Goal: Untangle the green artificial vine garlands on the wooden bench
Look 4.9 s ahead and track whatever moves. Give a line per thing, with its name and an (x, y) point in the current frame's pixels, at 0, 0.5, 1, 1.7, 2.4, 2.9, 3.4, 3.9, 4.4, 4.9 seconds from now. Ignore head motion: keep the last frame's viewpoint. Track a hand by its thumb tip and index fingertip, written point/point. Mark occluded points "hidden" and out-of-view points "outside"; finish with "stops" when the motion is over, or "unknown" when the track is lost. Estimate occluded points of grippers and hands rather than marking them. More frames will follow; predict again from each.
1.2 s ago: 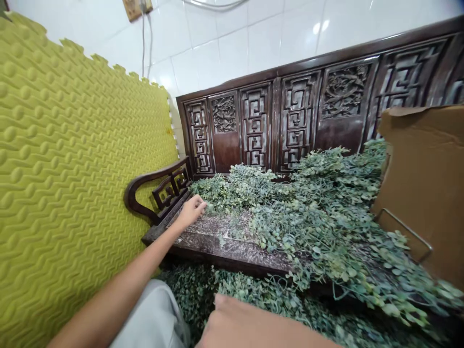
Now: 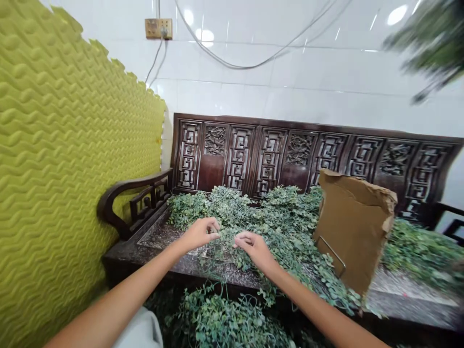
green artificial vine garland: (225, 247) (240, 250) (224, 284) hidden hidden hidden hidden hidden hidden hidden
green artificial vine garland: hidden hidden hidden (202, 281) (230, 272) (223, 258) (222, 245) (230, 253) (213, 238) (205, 245)
left hand: (219, 237)/(218, 232) (232, 260)/(223, 258) (212, 268)/(204, 272) (219, 256)/(207, 265) (229, 257)/(219, 258) (230, 231)/(221, 242) (217, 228)/(215, 234) (237, 234)/(232, 242) (206, 209)/(201, 218) (203, 220)/(196, 228)
right hand: (234, 237)/(235, 241) (240, 225)/(242, 233) (245, 226)/(240, 232) (212, 292)/(210, 286) (231, 242)/(228, 237) (235, 247)/(241, 260) (242, 241)/(241, 247) (248, 243)/(250, 251) outside outside

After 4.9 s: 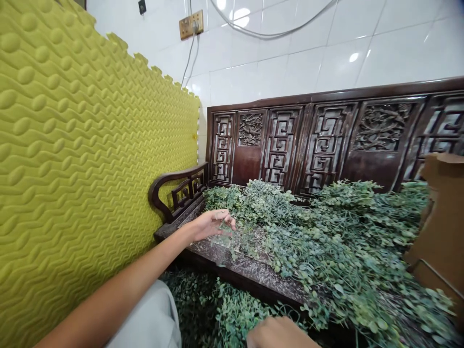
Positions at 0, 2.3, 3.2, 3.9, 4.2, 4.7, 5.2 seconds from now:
green artificial vine garland: hidden hidden hidden (281, 259) (281, 259) (279, 262) (287, 241)
left hand: (231, 213)/(224, 221) (234, 256)/(234, 246) (196, 268)/(203, 259) (218, 271)/(211, 261) (253, 316)/(236, 284) outside/(262, 327) (263, 272)/(259, 267)
right hand: outside outside (285, 309)/(277, 301) (290, 272)/(275, 251) (294, 277)/(278, 255) (293, 278)/(275, 255) (297, 239)/(286, 226)

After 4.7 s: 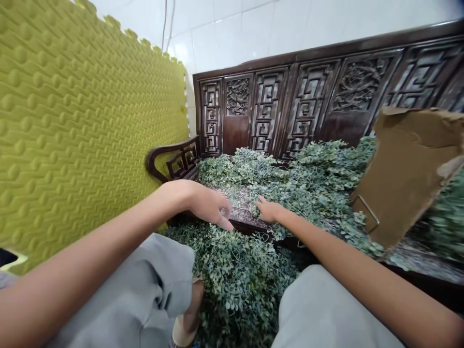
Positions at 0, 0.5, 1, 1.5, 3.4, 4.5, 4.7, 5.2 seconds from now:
green artificial vine garland: (255, 207) (259, 188) (258, 183) (248, 196) (225, 227) hidden hidden hidden
green artificial vine garland: hidden hidden hidden hidden hidden (235, 201) (239, 200) (249, 207)
left hand: (231, 233)/(226, 224) (236, 207)/(236, 206) (253, 194)/(251, 171) (247, 193)/(253, 182) (219, 230)/(220, 227) unknown
right hand: (263, 215)/(253, 203) (265, 186)/(259, 179) (263, 173)/(263, 170) (241, 194)/(244, 189) unknown

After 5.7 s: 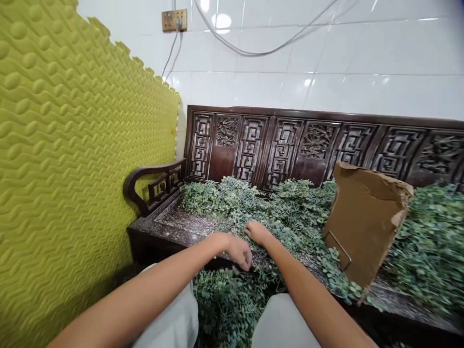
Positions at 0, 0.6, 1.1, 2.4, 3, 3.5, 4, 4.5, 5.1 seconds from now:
left hand: (246, 269)/(246, 271) (240, 275)/(237, 275) (248, 297)/(244, 290) (225, 269)/(218, 263) (241, 307)/(237, 297) (231, 263)/(229, 258) (241, 208)/(241, 206) (250, 218)/(247, 218) (241, 224)/(243, 215)
right hand: (243, 234)/(245, 230) (247, 238)/(246, 236) (249, 247)/(244, 240) (261, 243)/(252, 228) (242, 225)/(237, 217) (251, 223)/(246, 220) (255, 213)/(250, 219) (249, 226)/(242, 220) (246, 225)/(247, 230)

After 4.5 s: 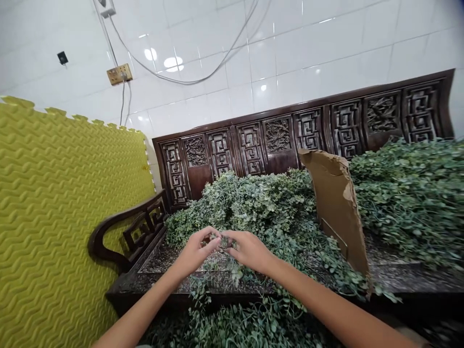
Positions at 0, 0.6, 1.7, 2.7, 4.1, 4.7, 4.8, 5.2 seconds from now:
green artificial vine garland: (231, 255) (229, 257) hidden (231, 257) (234, 262) (231, 273) (231, 274) outside
left hand: (222, 241)/(223, 240) (219, 249)/(219, 237) outside (235, 261)/(224, 231) (224, 273)/(218, 242) (222, 260)/(221, 270) (224, 270)/(226, 281) outside
right hand: (229, 248)/(222, 243) (228, 247)/(231, 252) (260, 267)/(251, 261) (230, 238)/(224, 239) (229, 250)/(231, 257) (227, 259)/(228, 264) (231, 256)/(231, 261) (241, 246)/(241, 251)

